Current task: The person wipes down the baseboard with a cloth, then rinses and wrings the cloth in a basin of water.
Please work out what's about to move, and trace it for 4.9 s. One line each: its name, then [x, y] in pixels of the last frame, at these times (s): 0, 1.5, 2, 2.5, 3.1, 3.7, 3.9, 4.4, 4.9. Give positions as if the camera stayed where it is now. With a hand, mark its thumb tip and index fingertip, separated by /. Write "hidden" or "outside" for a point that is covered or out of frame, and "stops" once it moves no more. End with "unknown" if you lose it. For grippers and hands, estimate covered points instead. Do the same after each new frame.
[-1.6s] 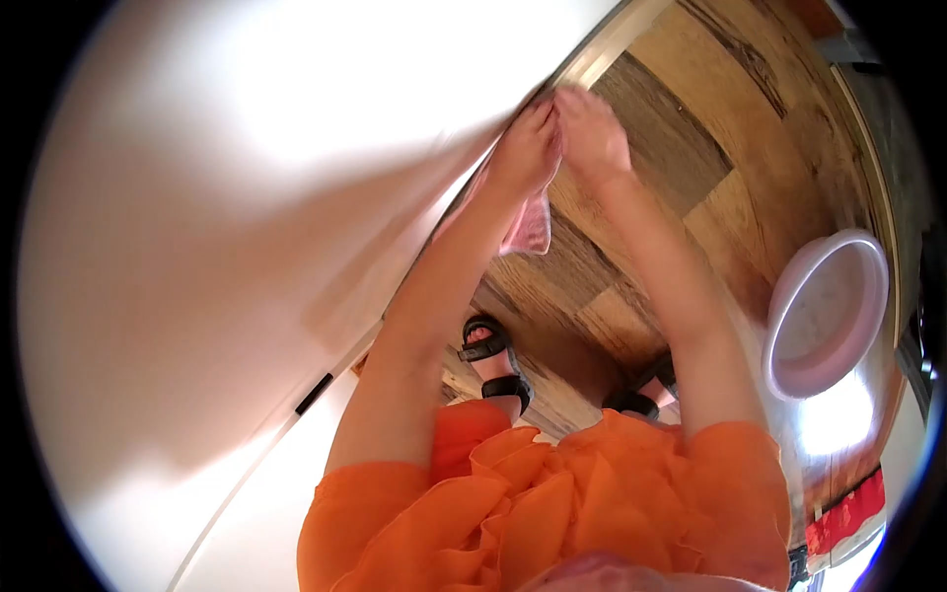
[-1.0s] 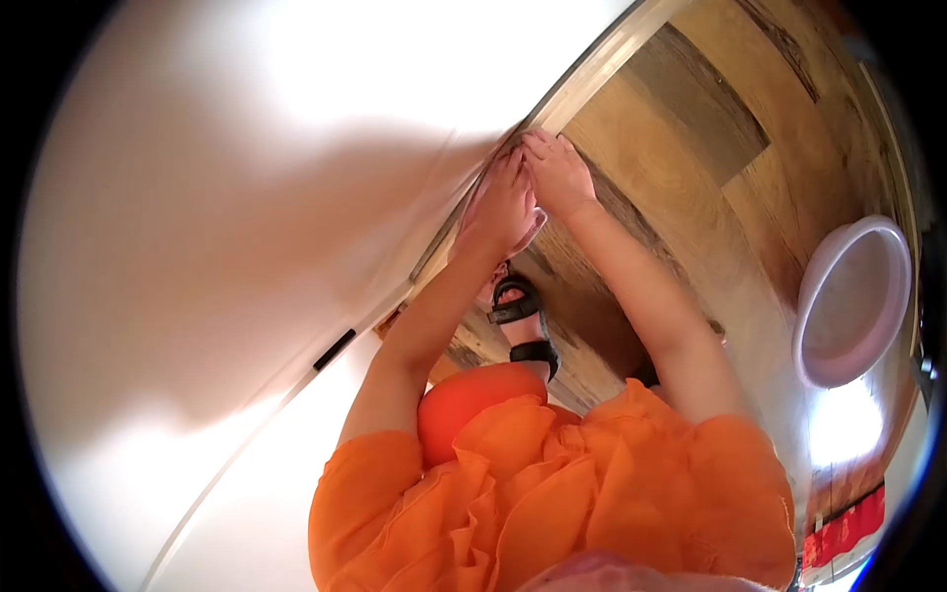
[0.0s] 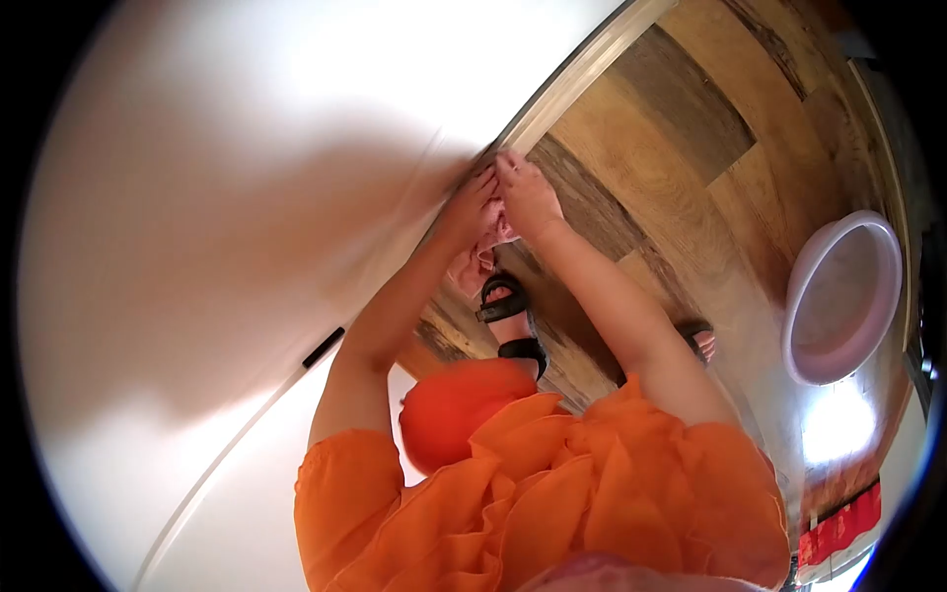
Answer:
pink cleaning cloth: [482, 246] [510, 221] [500, 223] [506, 225] [503, 224] [495, 232] [491, 237] [488, 239] [498, 230]
left hand: [500, 201]/[504, 175] [526, 163]/[526, 143] [500, 191]/[502, 173] [500, 186]/[502, 169] [491, 201]/[491, 184] [476, 221]/[478, 204] [473, 224]/[474, 209] [478, 217]/[482, 202] [507, 182]/[513, 162]
right hand: [505, 185]/[503, 164] [689, 166]/[690, 153] stops

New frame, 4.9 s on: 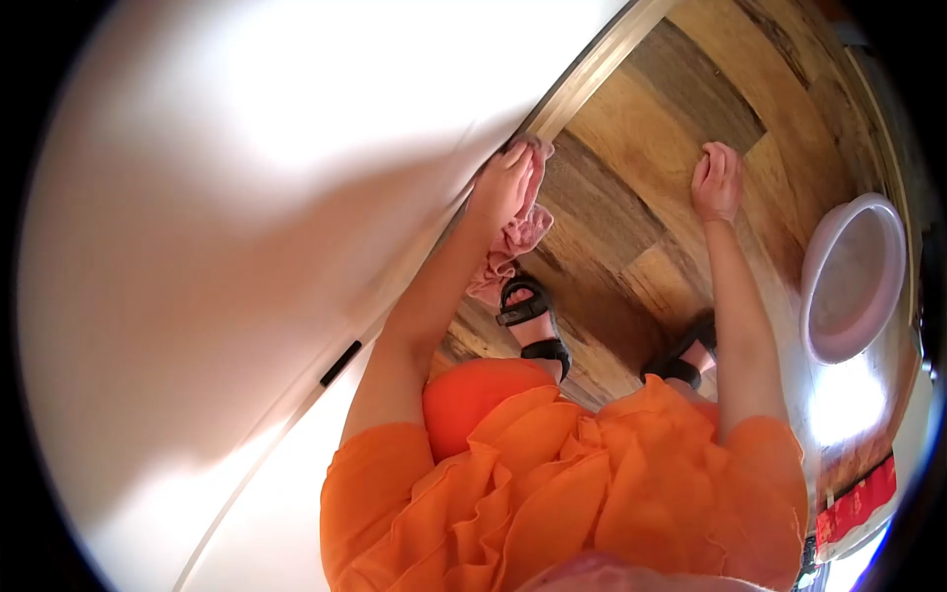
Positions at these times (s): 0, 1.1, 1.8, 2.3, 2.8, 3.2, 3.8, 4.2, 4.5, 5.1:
pink cleaning cloth: [519, 231] [891, 342] [836, 287] [840, 306] [840, 285] [866, 292] [849, 286] [860, 307] [844, 280] [878, 313]
left hand: [526, 181]/[530, 160] [858, 353]/[872, 311] [822, 322]/[837, 294] [864, 301]/[862, 294] [857, 269]/[841, 277] [858, 298]/[856, 291] [863, 254]/[854, 265] [874, 282]/[871, 296] [856, 262]/[846, 228] [890, 286]/[888, 302]
right hand: [707, 158]/[706, 145] [892, 367]/[906, 331] [822, 298]/[843, 272] [857, 284]/[853, 272] [839, 285]/[840, 273] [867, 307]/[873, 303] [856, 293]/[860, 289] [878, 297]/[876, 295] [842, 288]/[852, 290] [897, 320]/[894, 299]

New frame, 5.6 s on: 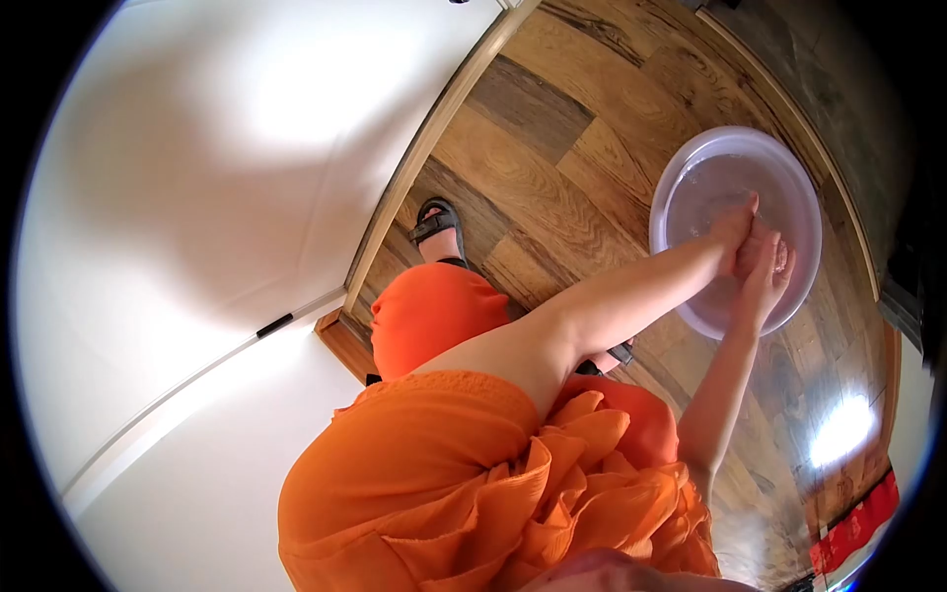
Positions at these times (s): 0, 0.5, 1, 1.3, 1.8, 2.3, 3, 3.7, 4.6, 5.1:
pink cleaning cloth: [755, 246] [759, 253] [750, 255] [761, 258] [766, 244] [779, 245] [528, 191] [361, 275] [362, 292] [367, 304]
left hand: [747, 195]/[765, 228] [765, 207]/[760, 195] [747, 201]/[757, 226] [781, 228]/[787, 253] [774, 291]/[771, 277] [783, 228]/[777, 223] [515, 188]/[544, 190] [348, 283]/[343, 285] [355, 295]/[345, 279] [365, 257]/[358, 252]
right hand: [775, 234]/[776, 232] [777, 237]/[765, 219] [779, 233]/[763, 238] [791, 233]/[781, 222] [778, 215]/[772, 212] [819, 255]/[815, 233] [603, 171]/[587, 159] [393, 265]/[391, 252] [367, 257]/[363, 239] [443, 214]/[441, 199]

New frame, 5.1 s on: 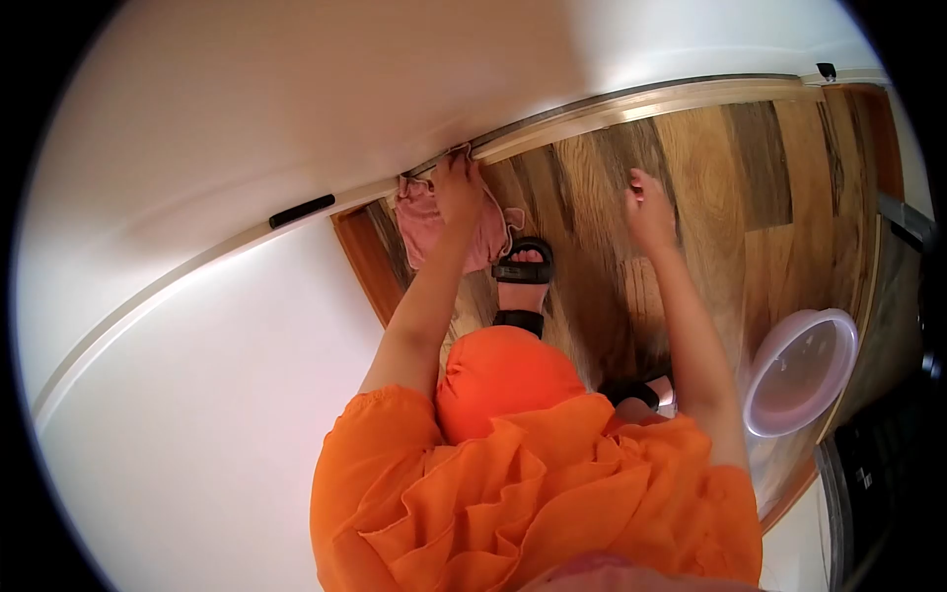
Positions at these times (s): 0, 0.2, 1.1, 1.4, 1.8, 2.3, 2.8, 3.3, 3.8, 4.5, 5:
pink cleaning cloth: [448, 225] [449, 224] [467, 217] [467, 207] [466, 219] [459, 205] [480, 179] [538, 168] [524, 181] [528, 181] [535, 173]
left hand: [478, 164]/[467, 150] [481, 168]/[478, 152] [489, 159]/[483, 152] [494, 165]/[493, 150] [482, 167]/[482, 156] [511, 164]/[510, 149] [540, 163]/[555, 139] [570, 147]/[580, 125] [534, 151]/[550, 136] [542, 152]/[553, 134] [556, 151]/[573, 128]
right hand: [629, 191]/[633, 172] [642, 189]/[643, 172] [634, 197]/[637, 174] [634, 195]/[637, 170] [633, 195]/[637, 169] [630, 196]/[637, 169] [637, 196]/[640, 172] [697, 217]/[708, 194] stops

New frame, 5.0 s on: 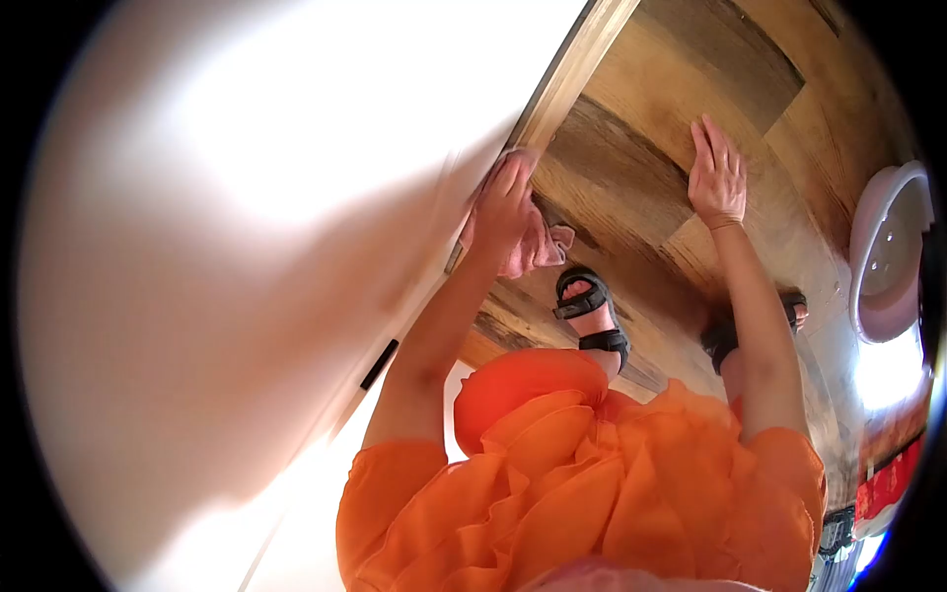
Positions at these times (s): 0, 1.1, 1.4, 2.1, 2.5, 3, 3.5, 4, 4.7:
pink cleaning cloth: [522, 229] [534, 210] [535, 207] [545, 190] [555, 176] [582, 124] [605, 88] [609, 99] [616, 95]
left hand: [527, 193]/[525, 162] [537, 170]/[536, 143] [542, 163]/[539, 131] [554, 146]/[552, 123] [577, 123]/[574, 88] [612, 82]/[609, 56] [626, 29]/[625, 14] [610, 54]/[606, 31] [622, 38]/[615, 14]

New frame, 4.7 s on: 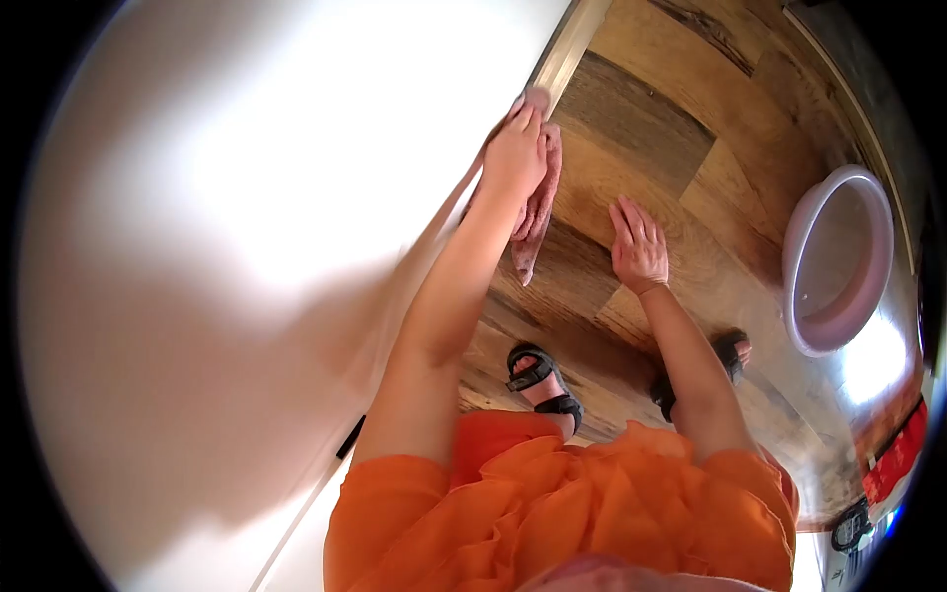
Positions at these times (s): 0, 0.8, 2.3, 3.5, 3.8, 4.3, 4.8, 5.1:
pink cleaning cloth: [539, 192] [537, 196] [525, 178] [577, 110] [583, 74] [588, 69] [527, 196] [518, 202]
left hand: [541, 139]/[536, 117] [538, 148]/[531, 123] [509, 306]/[448, 276] [508, 306]/[448, 276] unknown
right hand: [622, 237]/[613, 205] [623, 236]/[614, 204] [522, 149]/[532, 122] [540, 98]/[549, 70] [566, 50]/[571, 18] [576, 48]/[576, 22] [499, 193]/[497, 164] [501, 171]/[504, 159]

